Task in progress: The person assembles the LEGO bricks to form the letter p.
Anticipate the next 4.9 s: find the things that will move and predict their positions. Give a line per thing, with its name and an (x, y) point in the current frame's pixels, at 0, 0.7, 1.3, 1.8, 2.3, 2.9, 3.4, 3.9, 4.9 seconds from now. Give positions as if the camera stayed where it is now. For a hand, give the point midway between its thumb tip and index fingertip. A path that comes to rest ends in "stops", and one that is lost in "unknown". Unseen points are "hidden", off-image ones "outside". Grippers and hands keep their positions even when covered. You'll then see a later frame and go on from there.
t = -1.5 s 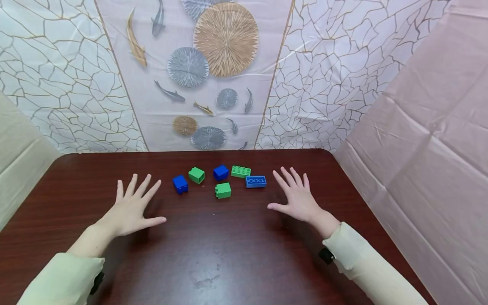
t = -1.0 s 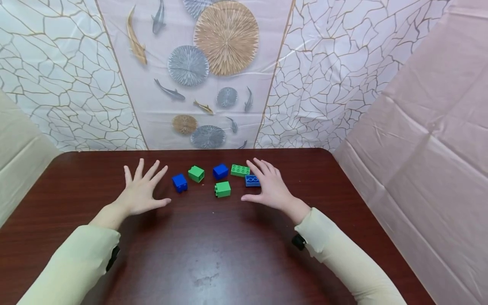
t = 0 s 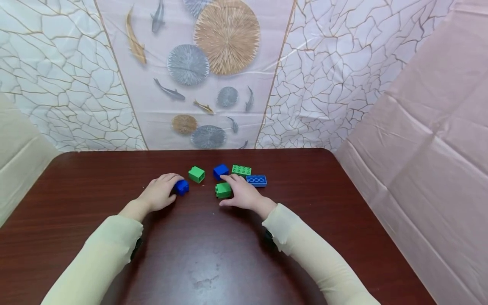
dark blue square brick: (181, 186) (183, 198) (183, 199) (188, 200) (204, 205) (209, 210) (212, 213) stops
green square brick: (223, 191) (221, 191) (227, 188) (229, 187) (232, 186) (234, 187) (233, 188) (231, 189) (224, 191)
left hand: (186, 187) (190, 196) (191, 198) (195, 201) (211, 206) (216, 210) (219, 214) stops
right hand: (225, 189) (225, 190) (229, 187) (232, 186) (234, 186) (237, 187) (237, 188) (236, 189) (228, 190)

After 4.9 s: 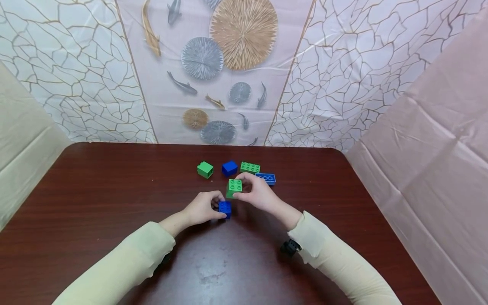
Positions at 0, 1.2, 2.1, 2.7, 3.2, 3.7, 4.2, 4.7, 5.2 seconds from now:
green square brick: (234, 188) (228, 200) stops
right hand: (238, 188) (231, 200) (232, 202) (226, 199) (226, 200) (231, 201) (232, 202) (232, 202) (252, 185)

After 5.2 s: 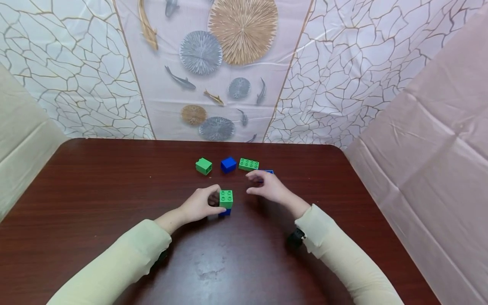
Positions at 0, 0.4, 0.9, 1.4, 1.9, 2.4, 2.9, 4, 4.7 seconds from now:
light blue long brick: (268, 173) (268, 173) (263, 176) (265, 173) (263, 170) (260, 170) (263, 170) (242, 180) (235, 189)
right hand: (251, 182) (268, 171) (270, 176) (272, 174) (269, 170) (265, 168) (265, 167) (240, 179) (232, 189)

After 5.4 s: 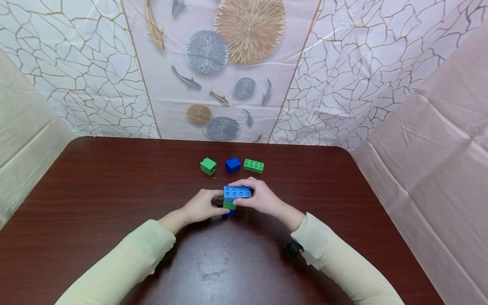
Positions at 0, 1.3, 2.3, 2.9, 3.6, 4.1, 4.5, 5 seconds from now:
right hand: (236, 193) (231, 191) (239, 194) (239, 194) (240, 195) (254, 177) (245, 162) (236, 165)

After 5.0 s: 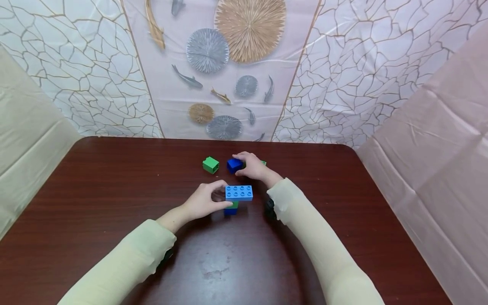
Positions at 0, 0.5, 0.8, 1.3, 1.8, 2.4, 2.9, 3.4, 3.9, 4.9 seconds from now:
dark blue square brick: (235, 165) (234, 168) (237, 163) (243, 164) (243, 165) (240, 166) (235, 176) (234, 180) (235, 180) (233, 184)
right hand: (238, 164) (239, 168) (241, 163) (246, 165) (244, 166) (241, 167) (236, 177) (236, 181) (236, 181) (234, 186)

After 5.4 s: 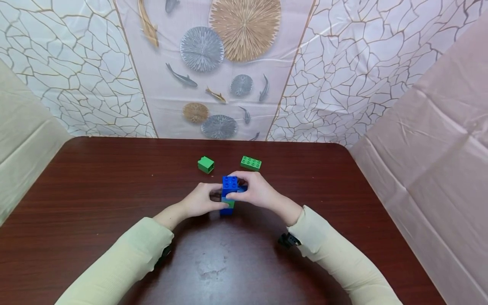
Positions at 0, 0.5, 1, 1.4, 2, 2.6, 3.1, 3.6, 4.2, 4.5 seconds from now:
dark blue square brick: (226, 212) (226, 212) (227, 212) (227, 212) (227, 212) (227, 213) (227, 212) (223, 214) (212, 214) (212, 213)
green square brick: (230, 204) (230, 205) (231, 205) (231, 205) (231, 205) (231, 205) (231, 205) (226, 206) (215, 206) (215, 205)
light blue long brick: (236, 194) (235, 198) (234, 199) (235, 198) (236, 198) (235, 198) (238, 194) (233, 196) (222, 195) (222, 194)
dark blue square brick: (230, 186) (230, 186) (229, 187) (229, 186) (230, 186) (230, 186) (229, 187) (225, 187) (213, 187) (213, 187)
left hand: (237, 198) (236, 197) (236, 198) (237, 198) (237, 197) (238, 197) (236, 198) (233, 200) (222, 199) (222, 199)
right hand: (231, 188) (229, 182) (228, 184) (232, 181) (235, 184) (235, 184) (243, 165) (230, 160) (214, 165) (209, 164)

